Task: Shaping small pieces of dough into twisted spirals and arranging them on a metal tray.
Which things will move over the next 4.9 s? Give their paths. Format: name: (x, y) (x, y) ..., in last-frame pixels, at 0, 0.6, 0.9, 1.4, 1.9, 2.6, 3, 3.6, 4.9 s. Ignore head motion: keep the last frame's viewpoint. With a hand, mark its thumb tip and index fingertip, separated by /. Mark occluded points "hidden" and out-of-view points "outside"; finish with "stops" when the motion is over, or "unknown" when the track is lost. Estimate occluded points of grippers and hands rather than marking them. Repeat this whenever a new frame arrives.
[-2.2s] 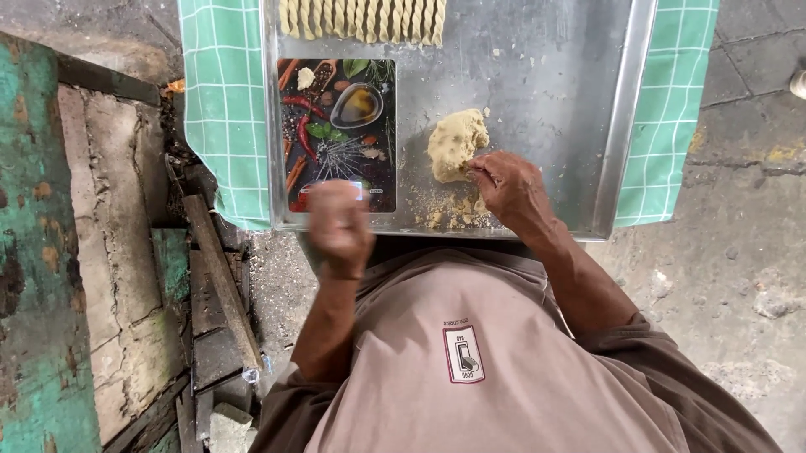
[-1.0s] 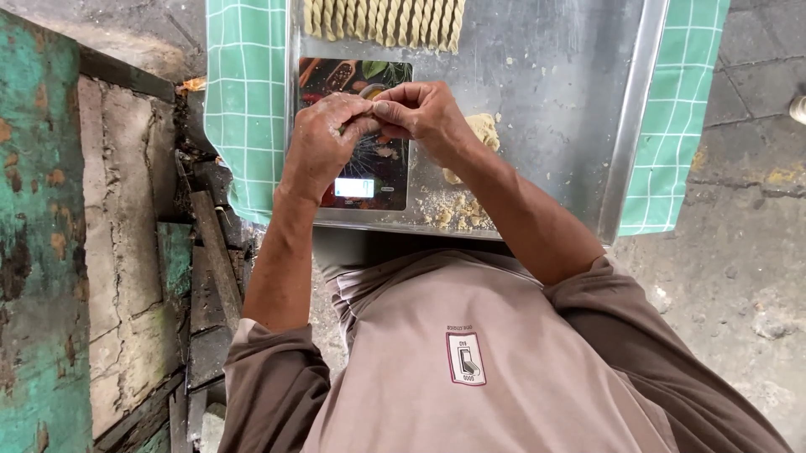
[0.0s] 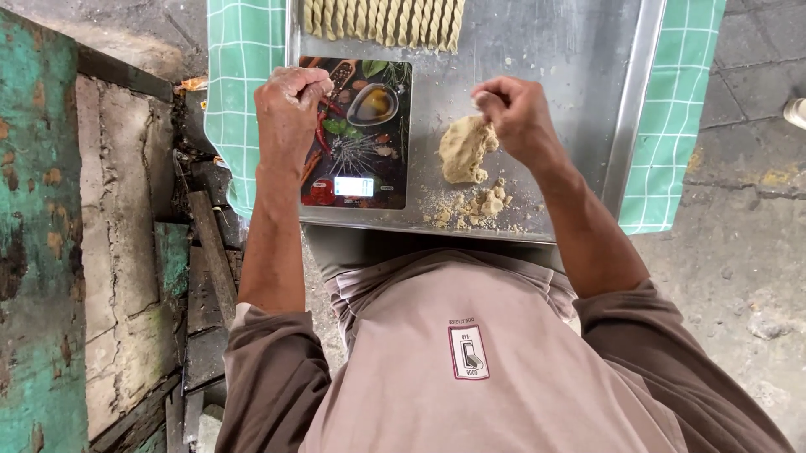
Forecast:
small piece of dough: (326, 88) (404, 134) (444, 159) hidden hidden hidden hidden hidden (514, 181)
large lump of dough: (466, 148) (466, 148) (466, 148) (466, 148) (466, 148) (466, 148) (486, 130) (475, 137) (474, 141)
left hand: (329, 87)/(328, 76) (447, 165)/(446, 162) (446, 166)/(444, 151) (428, 152)/(431, 138) (435, 182)/(440, 178) (457, 196)/(457, 189) (459, 171)/(469, 157) (462, 173)/(463, 162) (499, 195)/(501, 171)
right hand: (479, 95)/(471, 101) (489, 146)/(479, 137) (442, 158)/(443, 149) (432, 141)/(428, 135) (445, 161)/(449, 154) (496, 154)/(496, 145) (471, 174)/(483, 164) (490, 144)/(488, 128) (508, 183)/(509, 172)

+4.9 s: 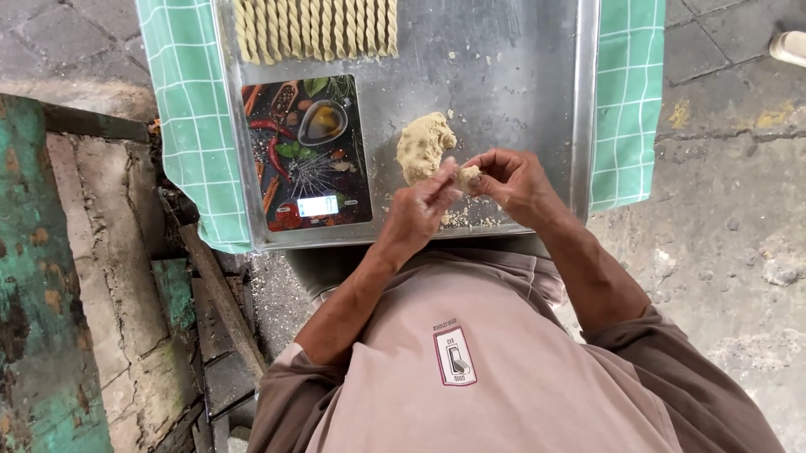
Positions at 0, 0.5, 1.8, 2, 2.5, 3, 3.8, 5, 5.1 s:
small piece of dough: (469, 177) (488, 160) (466, 173) (465, 178) (460, 166) (465, 183) (457, 170) (316, 128) (303, 126)
left hand: (458, 193)/(456, 168) (480, 182)/(489, 162) (465, 180)/(465, 164) (462, 188)/(467, 176) (463, 168)/(457, 144) (452, 166)/(461, 185) (458, 181)/(453, 162) (313, 123)/(309, 114) (292, 124)/(291, 110)
right hand: (466, 179)/(467, 167) (499, 154)/(476, 143) (470, 183)/(472, 156) (468, 189)/(466, 168) (455, 177)/(456, 156) (454, 184)/(462, 165) (462, 173)/(459, 183) (446, 175)/(444, 162) (450, 171)/(447, 157)

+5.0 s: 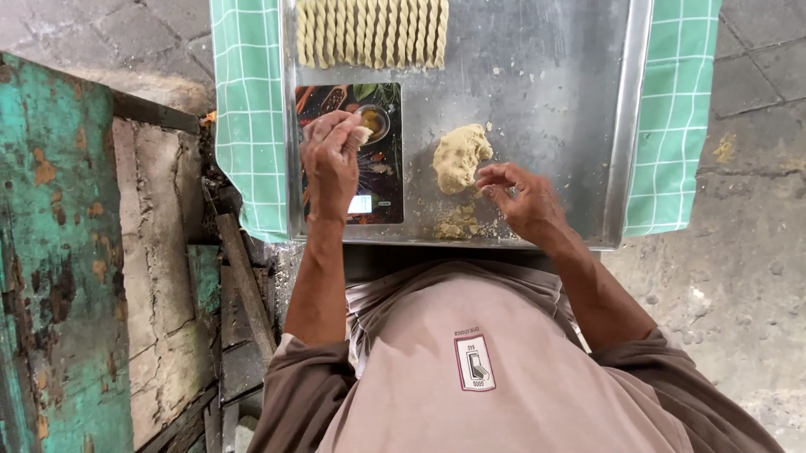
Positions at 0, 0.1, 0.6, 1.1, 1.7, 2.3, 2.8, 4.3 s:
small piece of dough: (361, 133) (351, 130) (345, 120) (345, 120) (348, 121) (436, 183) (371, 140) (329, 156)
left hand: (360, 128)/(357, 120) (342, 127)/(341, 115) (233, 153)/(263, 157) (251, 146)/(252, 129) (352, 131)/(343, 118) (441, 198)/(439, 179) (375, 148)/(368, 139) (283, 147)/(286, 120)
right hand: (480, 188)/(479, 175) (485, 184)/(483, 171) (518, 161)/(520, 159) (517, 159)/(518, 160) (515, 157)/(515, 157) (446, 187)/(448, 175) (473, 184)/(475, 181) (511, 157)/(508, 155)

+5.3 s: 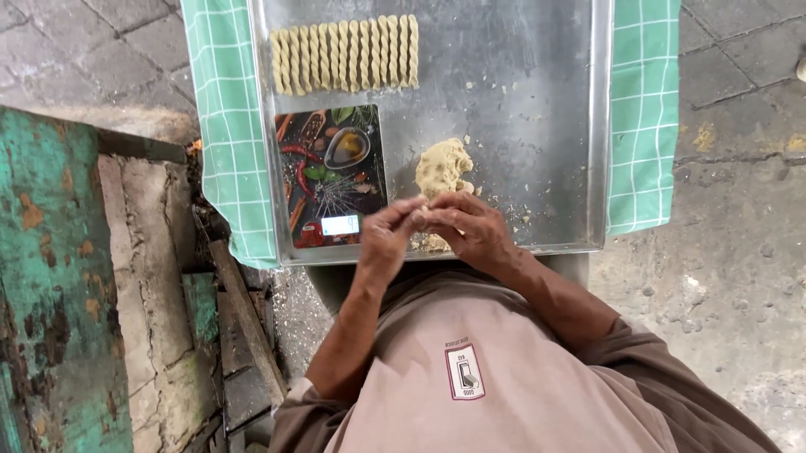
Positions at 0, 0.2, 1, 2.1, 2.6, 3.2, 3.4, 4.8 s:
small piece of dough: (422, 214) (435, 218) (454, 188) (389, 187) (371, 190) (365, 191) (366, 191) (389, 193)
left hand: (420, 215)/(423, 200) (441, 232)/(436, 207) (458, 200)/(446, 175) (385, 186)/(396, 186) (362, 190)/(374, 189) (360, 194)/(370, 190) (360, 193)/(369, 187) (385, 201)/(389, 187)
right hand: (426, 226)/(424, 214) (438, 224)/(439, 214) (459, 197)/(460, 183) (471, 207)/(476, 207) (463, 187)/(467, 180) (454, 168)/(446, 167) (448, 172)/(444, 174) (449, 181)/(427, 178)

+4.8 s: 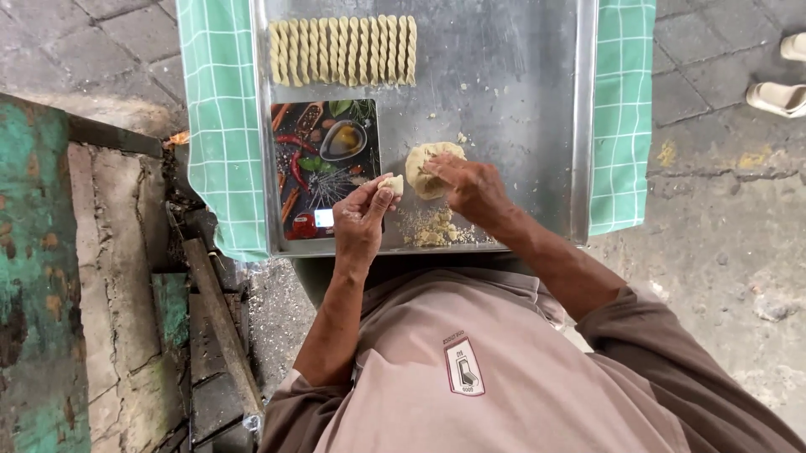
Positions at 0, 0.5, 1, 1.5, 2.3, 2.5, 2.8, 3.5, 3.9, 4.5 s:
small piece of dough: (392, 185) (436, 208) (441, 195) (457, 207) (466, 204) (455, 200) (447, 204) (465, 210) (464, 214) (460, 205)
left hand: (387, 192)/(390, 179) (435, 213)/(433, 194) (431, 189)/(432, 184) (450, 200)/(459, 217) (464, 209)/(468, 199) (456, 202)/(459, 188) (448, 207)/(453, 209) (461, 218)/(461, 211) (460, 211)/(462, 214) (463, 213)/(463, 201)
right hand: (446, 178)/(425, 174) (439, 214)/(438, 198) (444, 207)/(450, 184) (456, 216)/(465, 198) (468, 202)/(471, 204) (462, 205)/(457, 197) (455, 216)/(452, 201) (472, 210)/(466, 203) (474, 220)/(471, 218) (464, 212)/(461, 205)

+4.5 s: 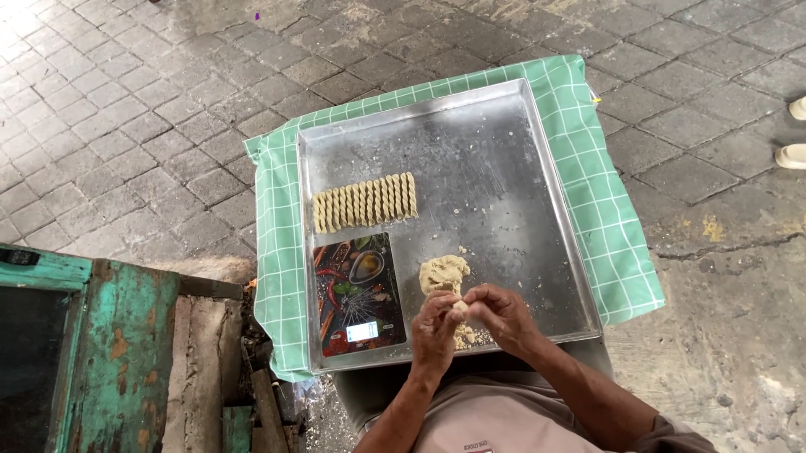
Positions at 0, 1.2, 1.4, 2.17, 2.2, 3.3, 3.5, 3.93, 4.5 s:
left hand: (460, 314)/(463, 304) (469, 320)/(456, 299) (462, 314)/(460, 301) (451, 306)/(468, 323) (456, 311)/(470, 319) (459, 306)/(460, 296) (461, 311)/(466, 318) (466, 312)/(464, 301) (459, 307)/(463, 308)

